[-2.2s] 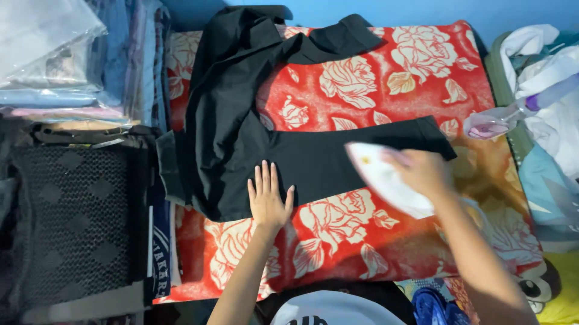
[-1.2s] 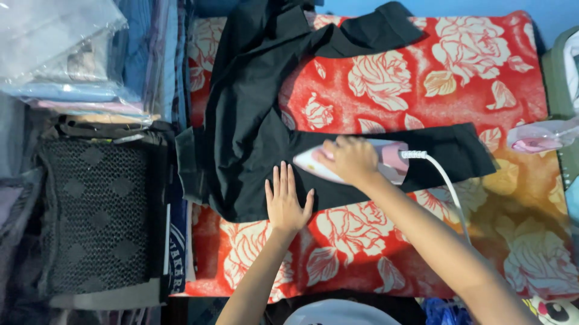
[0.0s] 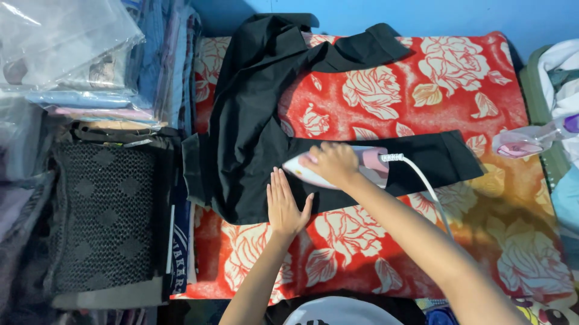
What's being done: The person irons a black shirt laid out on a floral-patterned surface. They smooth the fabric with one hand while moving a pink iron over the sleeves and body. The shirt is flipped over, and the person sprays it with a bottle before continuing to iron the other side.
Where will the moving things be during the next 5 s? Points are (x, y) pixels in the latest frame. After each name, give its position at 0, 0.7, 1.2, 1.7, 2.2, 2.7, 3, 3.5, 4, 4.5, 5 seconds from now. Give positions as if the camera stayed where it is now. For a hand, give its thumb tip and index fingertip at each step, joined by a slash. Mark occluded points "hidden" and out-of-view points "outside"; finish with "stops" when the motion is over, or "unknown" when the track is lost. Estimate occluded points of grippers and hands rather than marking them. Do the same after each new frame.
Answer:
pink and white iron: (338, 167) (346, 173) (343, 167) (365, 184) (427, 205) (432, 196) (429, 178) (421, 182) (425, 180) (410, 182) (370, 192)
left hand: (313, 196)/(281, 172) (315, 197)/(282, 172) (314, 196)/(282, 172) (300, 185)/(283, 168) (353, 188)/(330, 163) (353, 188)/(330, 164) (354, 187)/(331, 162) (353, 188)/(330, 164) (353, 188)/(330, 163) (315, 196)/(298, 172) (277, 206)/(265, 186)
right hand: (303, 159)/(317, 156) (310, 165)/(323, 161) (311, 149)/(325, 149) (331, 176)/(345, 174) (414, 182)/(419, 167) (417, 170)/(426, 159) (411, 150)/(414, 146) (400, 159)/(402, 162) (402, 162)/(406, 160) (385, 162)/(389, 158) (344, 185)/(344, 181)

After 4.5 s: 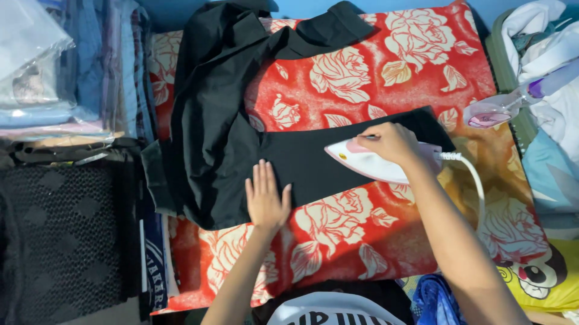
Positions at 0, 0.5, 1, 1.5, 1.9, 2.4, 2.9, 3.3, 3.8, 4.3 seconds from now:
pink and white iron: (384, 159) (343, 176) (304, 189) (299, 195) (299, 197) (306, 183) (314, 174) (310, 173) (312, 163) (307, 175)
left hand: (290, 187)/(268, 164) (251, 203)/(235, 184) (231, 212)/(223, 188) (225, 214)/(217, 189) (227, 213)/(220, 189) (249, 205)/(228, 187) (273, 206)/(251, 181) stops
right hand: (356, 141)/(361, 137) (316, 172)/(316, 167) (272, 192)/(273, 185) (263, 207)/(265, 199) (265, 206)/(268, 197) (272, 167)/(279, 162) (283, 158)/(288, 156) (281, 158)/(285, 155) (279, 142)/(292, 143) (274, 163)/(282, 160)

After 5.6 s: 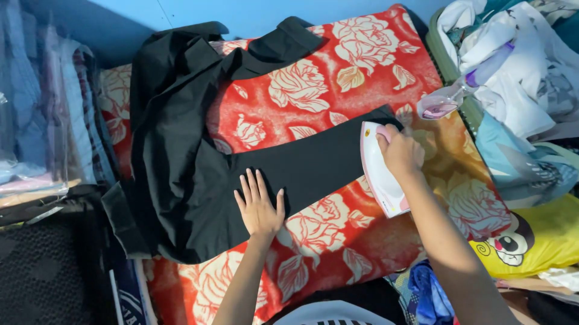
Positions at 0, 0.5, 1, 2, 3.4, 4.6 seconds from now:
pink and white iron: (387, 168) (376, 170) (396, 136) (408, 161) (407, 219) (442, 209)
left hand: (283, 191)/(258, 172) (282, 192)/(256, 172) (282, 192)/(257, 172) (278, 190)/(255, 171) (396, 225)/(394, 202) (286, 174)/(274, 167)
right hand: (377, 136)/(384, 129) (346, 158)/(346, 142) (380, 114)/(386, 105) (393, 122)/(403, 118) (398, 176)/(407, 181) (443, 170)/(454, 179)

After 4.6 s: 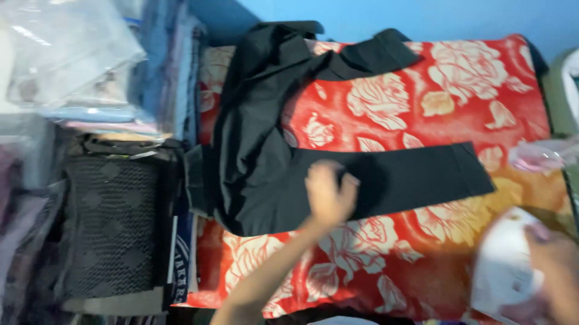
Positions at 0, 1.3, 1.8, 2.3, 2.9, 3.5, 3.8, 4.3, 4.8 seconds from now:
black button-up shirt: (252, 128) (243, 121) (345, 78) (371, 155) (358, 148) (352, 168) (349, 167) (344, 163) (342, 168)
pink and white iron: (514, 266) (547, 251) stops
left hand: (350, 177)/(340, 167) (205, 36)/(206, 36) outside outside (252, 191)/(246, 190) (268, 241)/(259, 230) (234, 203)/(219, 204) (216, 144)/(209, 146) (221, 92)/(214, 84)
right hand: (525, 226)/(536, 240) (331, 178)/(326, 177) outside outside (441, 196)/(463, 190) (435, 234)/(448, 228) (415, 176)/(436, 155) (549, 85)/(557, 79) (446, 74)/(459, 66)

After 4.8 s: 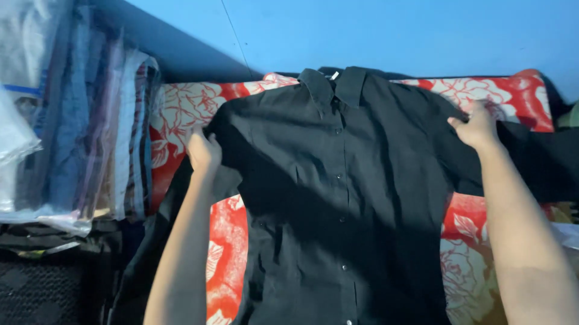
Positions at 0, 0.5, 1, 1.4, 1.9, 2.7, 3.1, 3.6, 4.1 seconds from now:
black button-up shirt: (341, 217) (334, 188) (344, 193) (355, 205) (353, 199) (353, 207) (354, 205) (358, 206) (363, 199)
left hand: (210, 135)/(202, 126) (209, 83)/(188, 67) (261, 254)/(248, 254) outside/(313, 301) (337, 306)/(339, 302) (359, 324)/(361, 319) outside outside/(312, 324) (273, 313)/(247, 288)
right hand: (451, 118)/(465, 108) (470, 79)/(488, 62) (443, 261)/(464, 258) (419, 293)/(427, 282) (371, 315)/(370, 308) (370, 324)/(368, 318) outside outside outside

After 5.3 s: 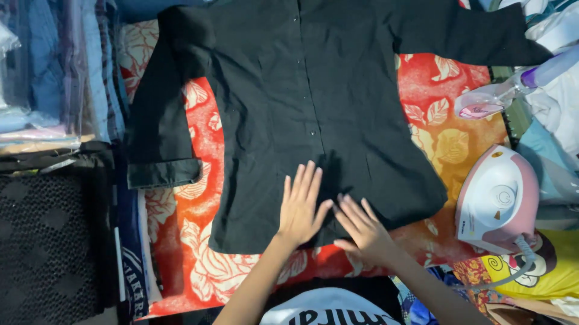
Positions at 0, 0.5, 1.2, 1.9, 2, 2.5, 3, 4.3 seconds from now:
pink and white iron: (498, 199) (498, 199) (498, 199) (498, 199) (498, 199) (498, 199) (498, 199) (337, 129)
clear and purple spray bottle: (516, 86) (517, 95) (355, 160) (374, 271) (372, 281) (479, 257) (506, 87) (508, 91)
left hand: (331, 204)/(319, 172) (367, 206)/(355, 161) (234, 185)/(209, 171) (219, 202)/(208, 184) (219, 203)/(208, 184) (222, 202)/(211, 186) (235, 201)/(205, 187) (316, 191)/(304, 167)
right hand: (336, 239)/(336, 207) (497, 93)/(556, 102) (335, 150)/(337, 136) (355, 251)/(350, 237) (356, 263)/(353, 244) (466, 236)/(480, 203) (505, 70)/(552, 69) (327, 97)/(328, 83)

